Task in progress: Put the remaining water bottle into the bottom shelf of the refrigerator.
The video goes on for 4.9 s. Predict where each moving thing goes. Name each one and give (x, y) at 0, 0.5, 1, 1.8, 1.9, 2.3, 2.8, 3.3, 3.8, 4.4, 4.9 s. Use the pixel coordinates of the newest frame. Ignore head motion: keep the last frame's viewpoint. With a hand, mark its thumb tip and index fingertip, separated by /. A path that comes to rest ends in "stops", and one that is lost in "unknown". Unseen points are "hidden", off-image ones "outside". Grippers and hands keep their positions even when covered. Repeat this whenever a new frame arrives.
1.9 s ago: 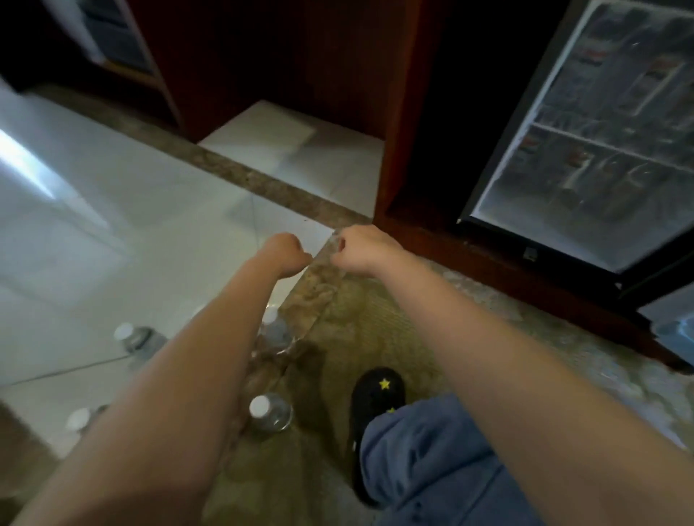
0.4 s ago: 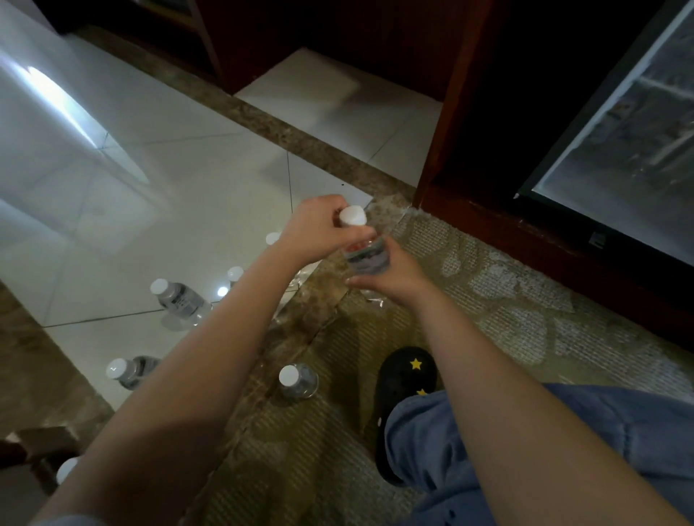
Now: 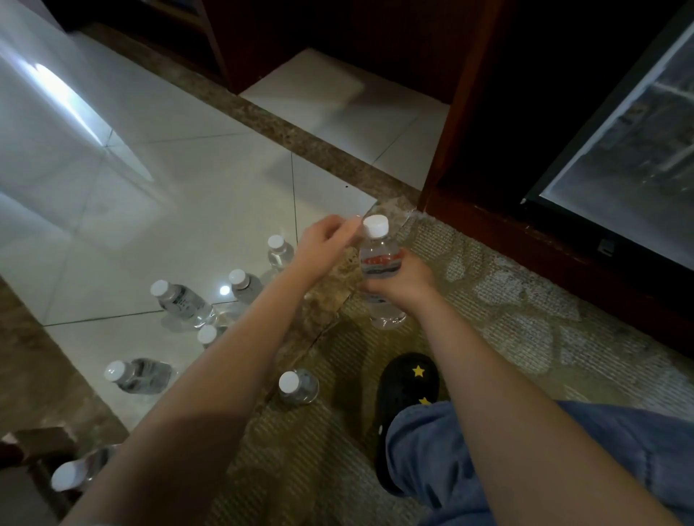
small clear water bottle with white cap: (382, 271) (372, 244) (404, 242) outside outside outside outside (637, 145) (618, 136) stops
small clear water bottle with white cap: (281, 254) (289, 263) (320, 259) (641, 100) outside outside (628, 164) (570, 163) (568, 161) (562, 164) (658, 160)
left hand: (360, 217)/(356, 233) (289, 245)/(275, 240) (321, 235)/(305, 228) (650, 38)/(606, 8) outside outside/(679, 120) (617, 154)/(606, 143) (561, 158)/(553, 148) (564, 154)/(552, 144) (557, 154)/(544, 144) (683, 147)/(674, 132)
right hand: (356, 283)/(376, 257) (347, 257)/(369, 235) (377, 250)/(401, 236) outside outside outside (653, 185)/(682, 178) (603, 149)/(618, 151) (590, 148)/(607, 139) (593, 168)/(597, 171) (602, 191)/(628, 166)

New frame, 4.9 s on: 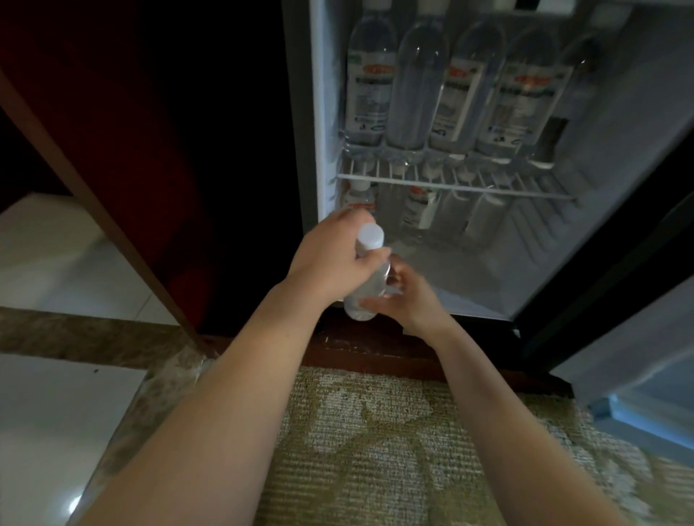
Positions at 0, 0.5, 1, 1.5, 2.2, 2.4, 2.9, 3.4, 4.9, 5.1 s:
small clear water bottle with white cap: (367, 273) (404, 259) (390, 217) (392, 222) stops
left hand: (389, 243)/(374, 226) (327, 223)/(304, 223) (329, 233)/(292, 207) (330, 237)/(291, 206) (364, 297)/(341, 282) (345, 306)/(314, 281) outside outside unknown
right hand: (355, 299)/(368, 259) (384, 275)/(407, 251) (373, 236)/(393, 218) (376, 236)/(396, 232) (387, 327)/(401, 320) (391, 352)/(410, 340) outside unknown

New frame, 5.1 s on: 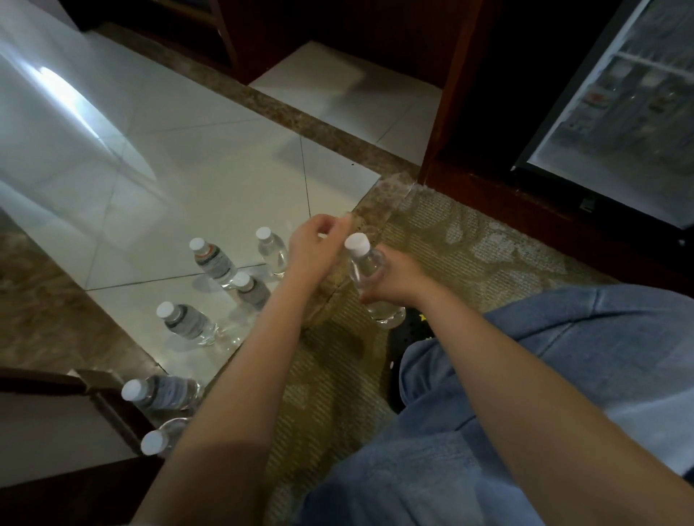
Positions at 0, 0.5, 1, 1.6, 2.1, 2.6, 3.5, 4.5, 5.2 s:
small clear water bottle with white cap: (374, 281) (343, 256) (343, 261) (357, 252) (423, 190) (661, 73) (693, 142) (661, 119) (666, 115)
small clear water bottle with white cap: (252, 290) (252, 290) (248, 286) (264, 287) (337, 217) (544, 61) (658, 98) (616, 111) (617, 109)
left hand: (348, 215)/(346, 228) (271, 299)/(236, 308) (272, 282)/(243, 292) (279, 278)/(262, 284) (353, 212)/(324, 204) (563, 59)/(513, 51) (661, 112)/(632, 97) (612, 129)/(588, 114) (615, 127)/(585, 107)
right hand: (355, 300)/(361, 259) (322, 274)/(336, 233) (324, 277)/(337, 240) (337, 269)/(353, 229) (396, 207)/(429, 167) (610, 88)/(684, 36) (658, 149)/outside (631, 123)/(670, 110) (650, 141)/(678, 132)

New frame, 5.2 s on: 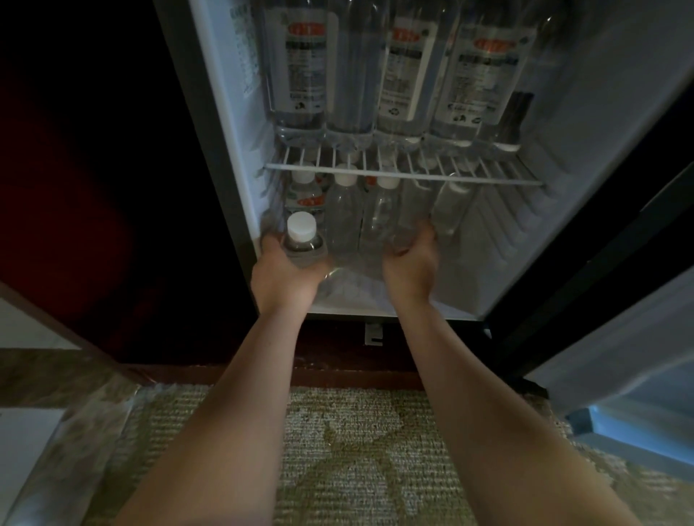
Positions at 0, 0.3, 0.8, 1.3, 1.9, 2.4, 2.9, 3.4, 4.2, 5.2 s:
small clear water bottle with white cap: (306, 253) (328, 250) (429, 230) (422, 220) stops
left hand: (334, 253)/(286, 232) (355, 251)/(323, 239) (380, 238)/(344, 222) (378, 243)/(338, 220) (374, 259)/(344, 244) (369, 310)/(347, 304) (73, 454)/(44, 497) unknown
right hand: (388, 242)/(410, 221) (314, 299)/(330, 266) (391, 261)/(418, 240) (394, 246)/(424, 225) (399, 259)/(417, 259) (395, 305)/(404, 303) outside/(319, 456) unknown

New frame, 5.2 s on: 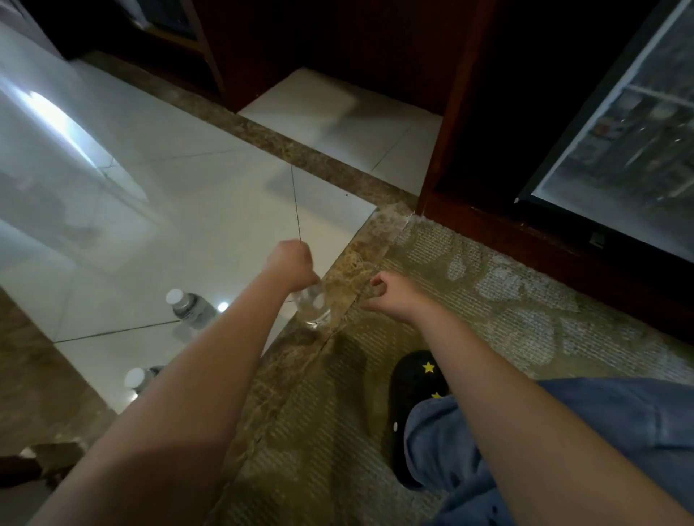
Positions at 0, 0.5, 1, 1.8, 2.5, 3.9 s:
small clear water bottle with white cap: (309, 300) (365, 308) (283, 328) (258, 345) (326, 291) outside
small clear water bottle with white cap: (142, 380) (142, 380) (142, 380) (160, 387) (219, 319) (652, 163)
left hand: (317, 275)/(307, 265) (363, 234)/(353, 238) (182, 359)/(162, 356) (169, 361)/(147, 375) (228, 295)/(204, 295) (686, 154)/(666, 132)
right hand: (358, 303)/(370, 280) (342, 315)/(362, 276) (258, 347)/(284, 302) (235, 364)/(260, 321) (300, 306)/(333, 256) outside

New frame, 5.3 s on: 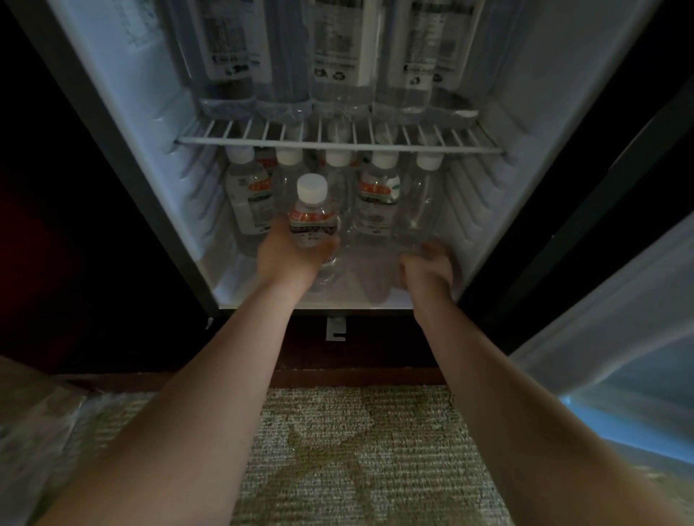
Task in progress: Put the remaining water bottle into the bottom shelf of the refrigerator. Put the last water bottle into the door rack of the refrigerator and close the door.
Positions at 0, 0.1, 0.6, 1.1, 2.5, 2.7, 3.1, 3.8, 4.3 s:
small clear water bottle with white cap: (313, 226) (313, 228) (364, 293) outside outside outside outside hidden hidden
left hand: (336, 231)/(304, 219) (336, 235)/(305, 222) (410, 306)/(361, 261) (688, 461)/(588, 306) outside/(636, 310) outside unknown
right hand: (403, 254)/(413, 245) (400, 258)/(404, 246) (375, 237)/(384, 231) outside outside outside unknown

